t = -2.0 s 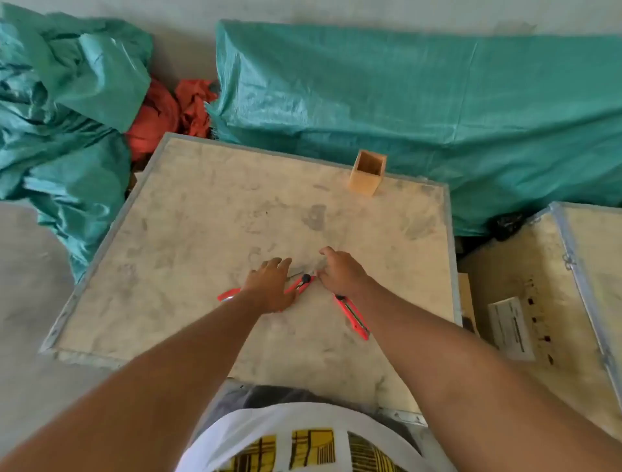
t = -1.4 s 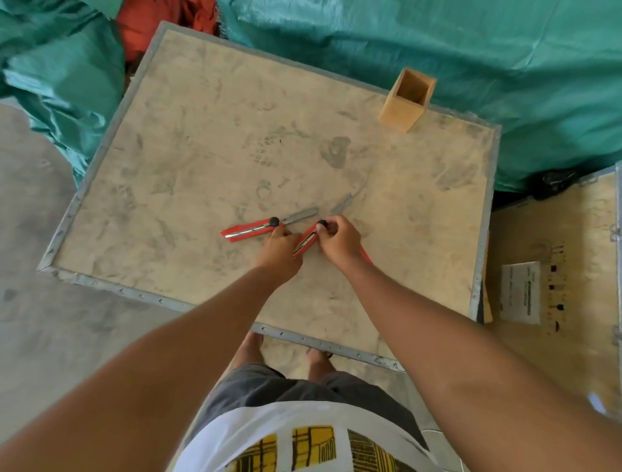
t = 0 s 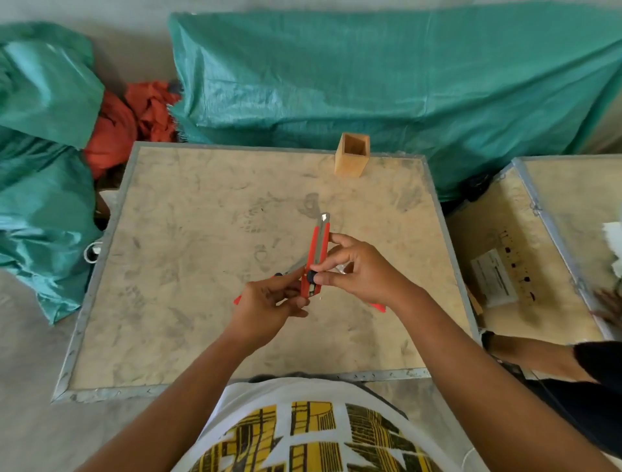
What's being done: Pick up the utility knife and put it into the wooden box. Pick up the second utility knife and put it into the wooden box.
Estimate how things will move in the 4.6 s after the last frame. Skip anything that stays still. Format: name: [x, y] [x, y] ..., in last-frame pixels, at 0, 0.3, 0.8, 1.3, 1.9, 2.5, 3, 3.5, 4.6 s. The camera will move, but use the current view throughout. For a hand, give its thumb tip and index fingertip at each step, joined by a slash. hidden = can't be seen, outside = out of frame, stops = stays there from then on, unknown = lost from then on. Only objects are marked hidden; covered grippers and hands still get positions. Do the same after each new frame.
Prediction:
red utility knife: [316, 256] [324, 248] [353, 240] [383, 213] [377, 125] [362, 141] stops
red utility knife: [282, 274] [282, 274] [282, 274] [282, 274] [282, 274] [282, 274] [282, 274] [282, 274] [254, 252]
left hand: [303, 301]/[309, 270] [314, 297]/[317, 263] [346, 291]/[346, 256] [368, 264]/[370, 230] [363, 158]/[365, 136] [359, 159]/[342, 131] [354, 170]/[336, 145] [283, 265]/[272, 244] [255, 295]/[259, 267]
right hand: [314, 277]/[309, 266] [319, 272]/[319, 260] [350, 267]/[349, 254] [388, 216]/[380, 205] [384, 127]/[382, 117] [369, 137]/[364, 129] [369, 158]/[367, 147] [306, 257]/[299, 251] [278, 246]/[275, 237]

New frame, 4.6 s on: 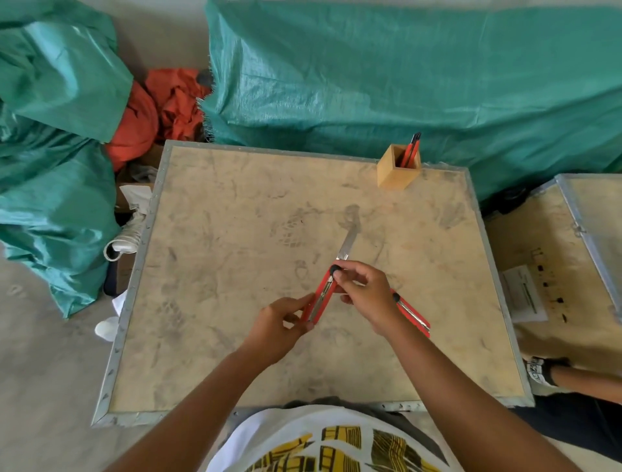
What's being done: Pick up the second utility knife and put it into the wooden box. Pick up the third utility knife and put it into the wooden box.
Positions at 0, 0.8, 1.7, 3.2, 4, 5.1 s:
red utility knife: [325, 290] [393, 273] [440, 283] [417, 135] [403, 150] [403, 150]
left hand: [310, 325]/[313, 294] [398, 328]/[399, 293] [444, 346]/[450, 308] [412, 167]/[404, 141] [411, 178]/[398, 158] [423, 329]/[421, 321]
right hand: [335, 274]/[332, 264] [410, 295]/[400, 285] [459, 325]/[461, 307] [424, 141]/[420, 133] [428, 166]/[422, 158] [409, 302]/[394, 292]

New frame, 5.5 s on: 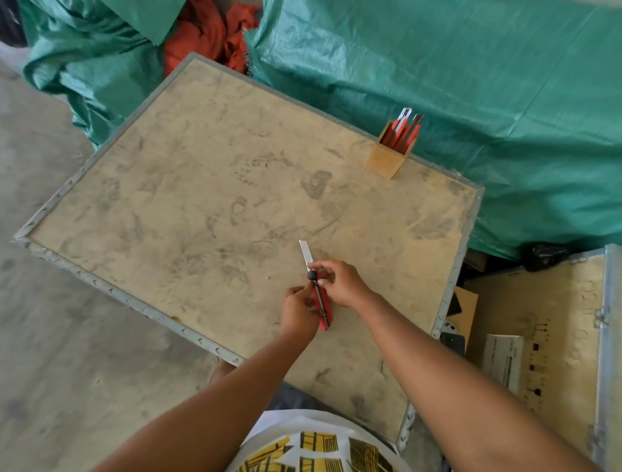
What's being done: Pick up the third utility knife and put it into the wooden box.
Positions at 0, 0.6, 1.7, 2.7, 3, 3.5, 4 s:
red utility knife: [319, 294] [313, 257] [282, 211] [368, 185] [404, 152] [415, 131] [408, 138]
left hand: [312, 307]/[316, 294] [297, 288]/[307, 259] [238, 242]/[258, 212] [338, 200]/[360, 178] [376, 159]/[398, 145] [399, 142]/[404, 110] [390, 149]/[400, 122]
right hand: [326, 282]/[310, 269] [318, 248]/[315, 238] [246, 240]/[253, 226] [368, 193]/[368, 174] [407, 157]/[407, 141] [418, 131]/[420, 121] [410, 147]/[414, 131]

